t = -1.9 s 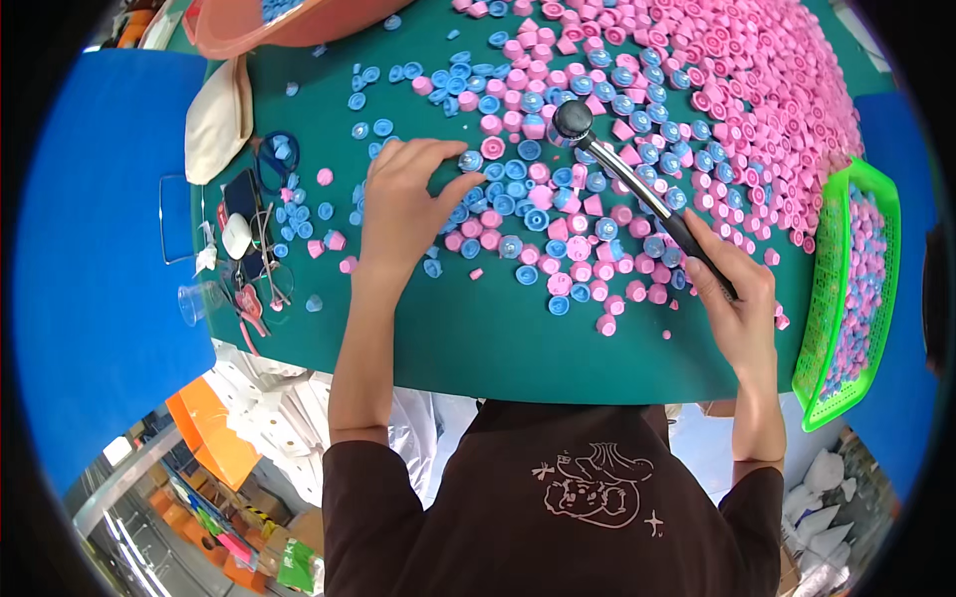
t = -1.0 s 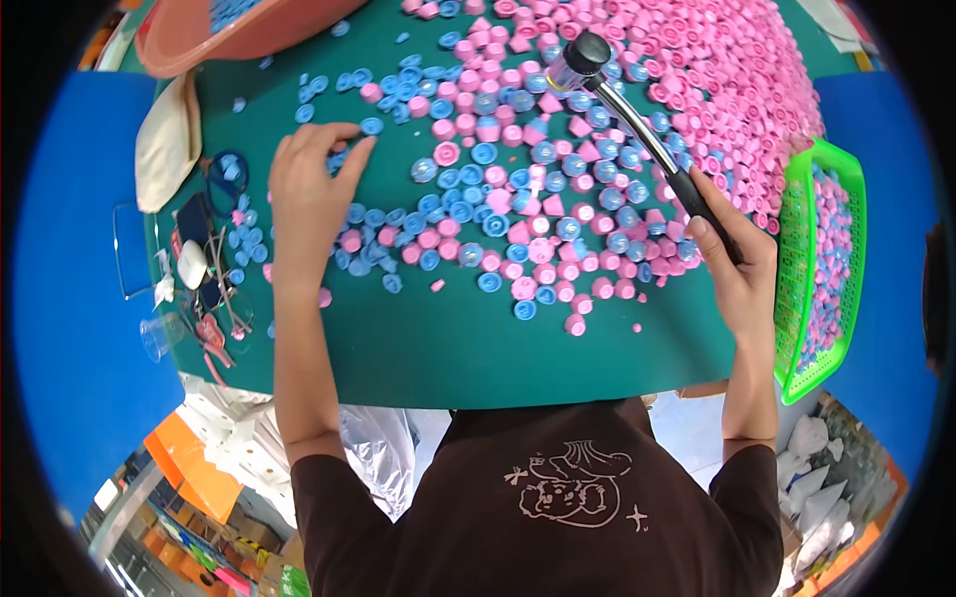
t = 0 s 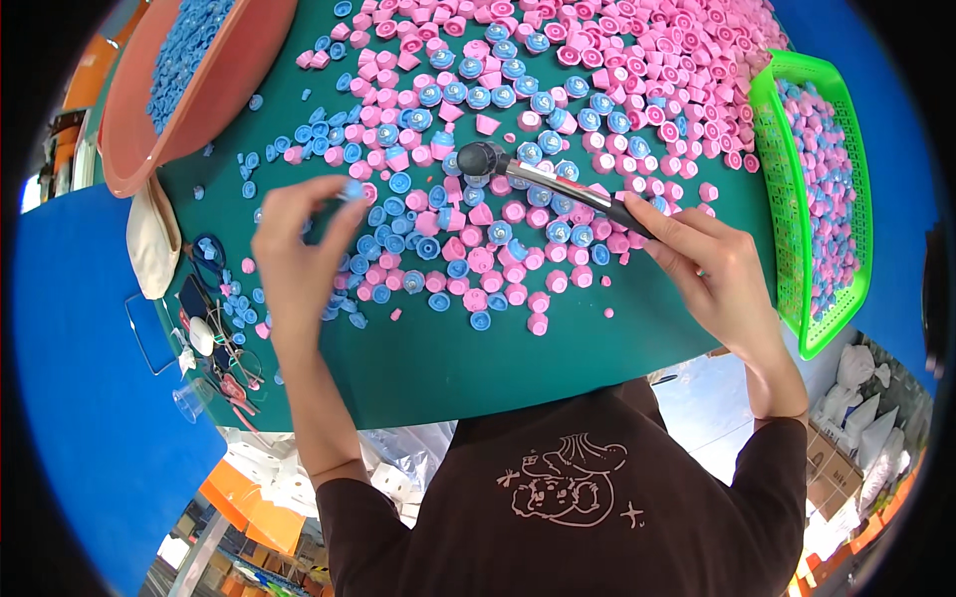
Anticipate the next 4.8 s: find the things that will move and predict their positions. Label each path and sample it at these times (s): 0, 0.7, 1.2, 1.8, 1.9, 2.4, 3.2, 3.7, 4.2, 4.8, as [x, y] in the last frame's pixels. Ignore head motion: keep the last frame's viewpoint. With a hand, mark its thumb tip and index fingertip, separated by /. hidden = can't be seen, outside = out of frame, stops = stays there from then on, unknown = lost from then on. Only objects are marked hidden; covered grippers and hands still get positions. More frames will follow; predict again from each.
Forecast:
black-handled mallet: [568, 188] [612, 162] [607, 161] [581, 150] [557, 164] [593, 137] [608, 152] [600, 178] [622, 152] [602, 159]
small blue plastic cap: [353, 190] [487, 169] [508, 171] stops
small blue plastic cap: hidden hidden hidden hidden hidden [304, 232] [422, 177] [499, 150] [465, 197] [465, 197]
left hand: [360, 206]/[341, 184] [493, 191]/[483, 158] [475, 149]/[459, 126] [448, 149]/[427, 125] [376, 154]/[352, 139] [316, 231]/[303, 223] [417, 191]/[406, 165] [490, 169]/[478, 147] [266, 219]/[257, 213] [320, 235]/[311, 216]
right hand: [657, 251]/[631, 200] [671, 239]/[666, 183] [668, 234]/[663, 181] [657, 235]/[649, 177] [637, 231]/[615, 179] [654, 216]/[646, 165] [663, 225]/[660, 171] [660, 249]/[656, 194] [676, 230]/[675, 175] [659, 233]/[653, 180]

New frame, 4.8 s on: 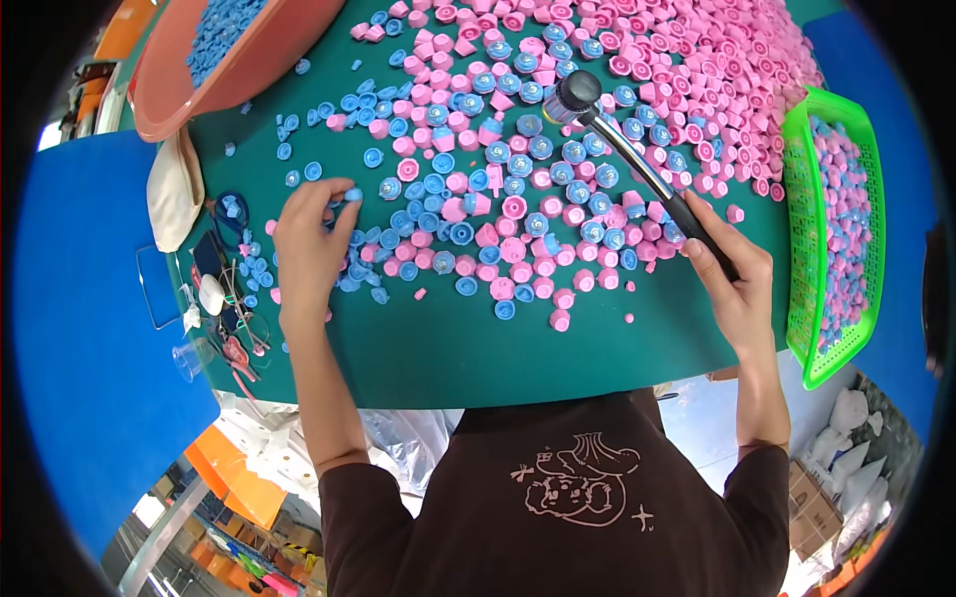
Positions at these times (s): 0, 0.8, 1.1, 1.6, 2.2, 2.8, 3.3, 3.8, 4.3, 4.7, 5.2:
black-handled mallet: [642, 167] [622, 209] [623, 225] [586, 237] [608, 175] [525, 124] [571, 40] [554, 59] [529, 69] [561, 56] [572, 55]
small blue plastic cap: [353, 194] [499, 208] [514, 207] stops
small blue plastic cap: hidden hidden hidden hidden [340, 193] [342, 187] [377, 89] [432, 97] [437, 117] stops
left hand: [353, 205]/[346, 184] [489, 219]/[488, 193] [513, 217]/[506, 193] [413, 196]/[399, 178] [344, 205]/[332, 192] [347, 199]/[334, 180] [381, 104]/[370, 84] [436, 115]/[430, 91] [431, 71]/[423, 52] [434, 67]/[426, 51] [425, 80]/[422, 54]
right hand: [688, 244]/[688, 193] [680, 286]/[680, 231] [680, 298]/[679, 248] [661, 300]/[650, 254] [670, 251]/[665, 198] [610, 187]/[588, 132] [640, 110]/[627, 59] [635, 123]/[618, 71] [614, 123]/[588, 73] [634, 121]/[618, 72] [639, 118]/[627, 73]

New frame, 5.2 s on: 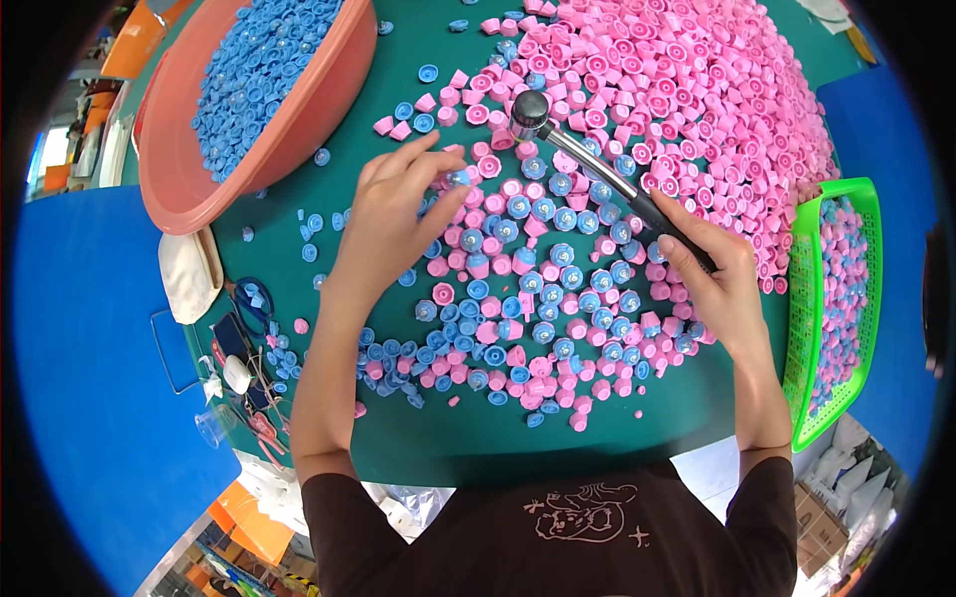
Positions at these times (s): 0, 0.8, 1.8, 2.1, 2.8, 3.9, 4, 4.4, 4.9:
black-handled mallet: [605, 173] [574, 163] [532, 166] [575, 127] [589, 158] [571, 176] [573, 176] [594, 172] [575, 183]
small blue plastic cap: [460, 178] [433, 151] hidden hidden hidden hidden hidden hidden hidden
small blue plastic cap: hidden hidden hidden [427, 161] [443, 170] [409, 216] [412, 218] [477, 166] [491, 165]
left hand: [458, 193]/[454, 163] [443, 164]/[427, 143] [362, 202]/[351, 185] [422, 174]/[417, 156] [449, 185]/[439, 160] [410, 224]/[397, 210] [411, 227]/[397, 213] [476, 180]/[467, 161] [439, 186]/[428, 168]
right hand: [663, 244]/[657, 196] [646, 231]/[631, 183] [614, 226]/[586, 173] [642, 216]/[632, 160] [653, 235]/[644, 183] [636, 247]/[625, 194] [638, 248]/[628, 195] [657, 247]/[649, 194] [649, 264]/[637, 208]

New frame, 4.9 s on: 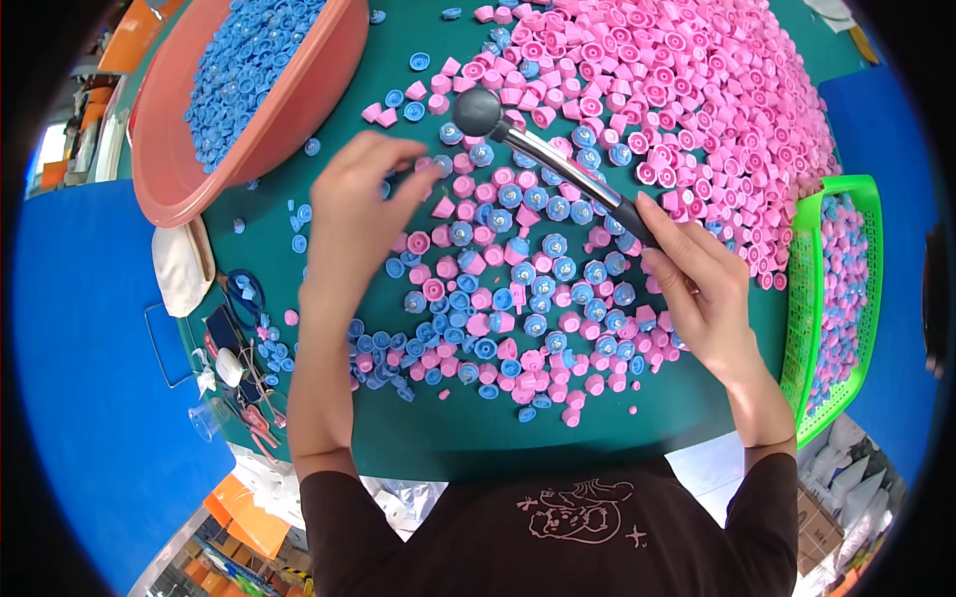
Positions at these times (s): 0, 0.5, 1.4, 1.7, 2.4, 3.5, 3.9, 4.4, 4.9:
black-handled mallet: [568, 172] [553, 181] [589, 141] [599, 139] [597, 127] [587, 125] [559, 115] [553, 102] [565, 118]
small blue plastic cap: hidden hidden [392, 236] [397, 181] [466, 92] [465, 100] stops
left hand: [427, 175]/[416, 158] [385, 208]/[375, 197] [396, 255]/[388, 241] [404, 199]/[394, 175] [464, 102]/[457, 81] [462, 113]/[459, 92] [432, 107]/[423, 92] [388, 224]/[378, 209] [397, 218]/[389, 198]
right hand: [644, 256]/[632, 198] [630, 252]/[615, 197] [658, 215]/[647, 160] [663, 212]/[654, 160] [661, 203]/[653, 150] [653, 197]/[643, 144] [639, 194]/[622, 136] [633, 178]/[616, 120] [640, 187]/[624, 134]

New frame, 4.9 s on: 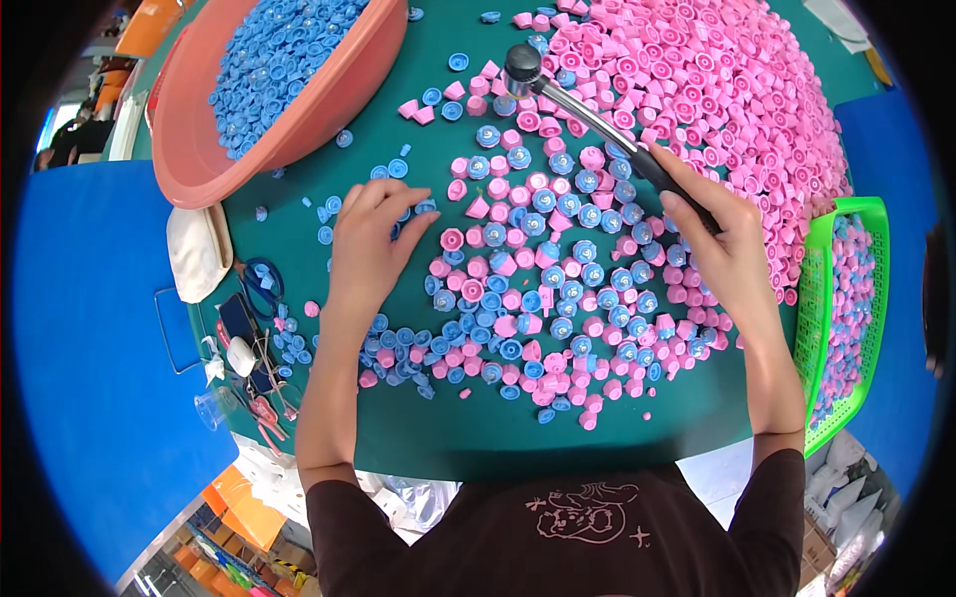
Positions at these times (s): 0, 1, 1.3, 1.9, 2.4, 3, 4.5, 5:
black-handled mallet: [602, 128] [636, 136] [638, 140] [599, 149] [630, 144] [646, 161] [692, 161] [650, 170]
small blue plastic cap: [424, 207] [506, 122] [527, 121] [527, 119] [527, 118] [527, 118] hidden hidden
small blue plastic cap: hidden hidden hidden hidden [405, 226] [411, 219] [589, 123] hidden
left hand: [427, 215]/[421, 194] [502, 136]/[498, 107] [528, 131]/[525, 108] [389, 192]/[380, 172] [407, 239]/[396, 226] [410, 233]/[403, 212] [585, 132]/[584, 111] [497, 122]/[490, 96]
right hand: [669, 200]/[657, 148] [694, 217]/[690, 164] [695, 219]/[691, 168] [674, 222]/[656, 166] [689, 226]/[686, 174] [713, 241]/[704, 191] [730, 241]/[733, 194] [708, 245]/[702, 195]

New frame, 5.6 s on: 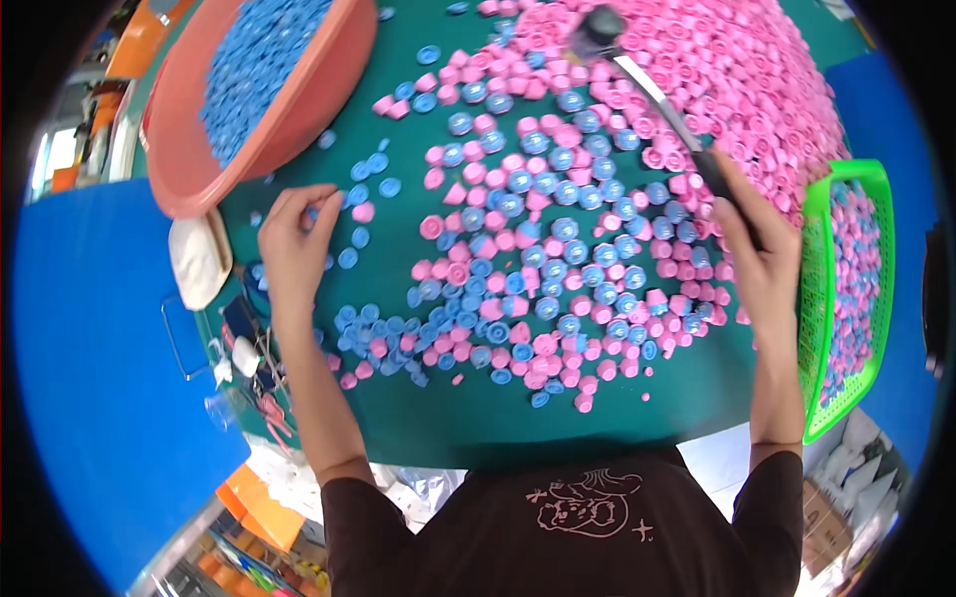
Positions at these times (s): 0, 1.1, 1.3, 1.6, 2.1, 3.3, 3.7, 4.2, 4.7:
black-handled mallet: [665, 109] [704, 143] [702, 140] [714, 136] [712, 149] [708, 133] [709, 144] [713, 170] [730, 195]
small blue plastic cap: hidden [386, 208] [394, 196] [559, 108] [623, 99] hidden hidden [617, 96] hidden
small blue plastic cap: hidden hidden hidden hidden hidden hidden hidden [377, 183] [634, 165]
left hand: [342, 197]/[334, 185] [387, 222]/[374, 211] [395, 204]/[380, 192] [543, 130]/[534, 99] [618, 110]/[610, 87] [355, 184]/[346, 170] [375, 181]/[366, 169] [385, 194]/[372, 174] [623, 178]/[632, 151]
right hand: [721, 207]/[722, 155] [743, 226]/[749, 179] [742, 224]/[749, 176] [745, 225]/[752, 181] [743, 233]/[751, 189] [745, 227]/[749, 179] [741, 235]/[749, 190] [747, 255]/[756, 209] [753, 281]/[762, 239]

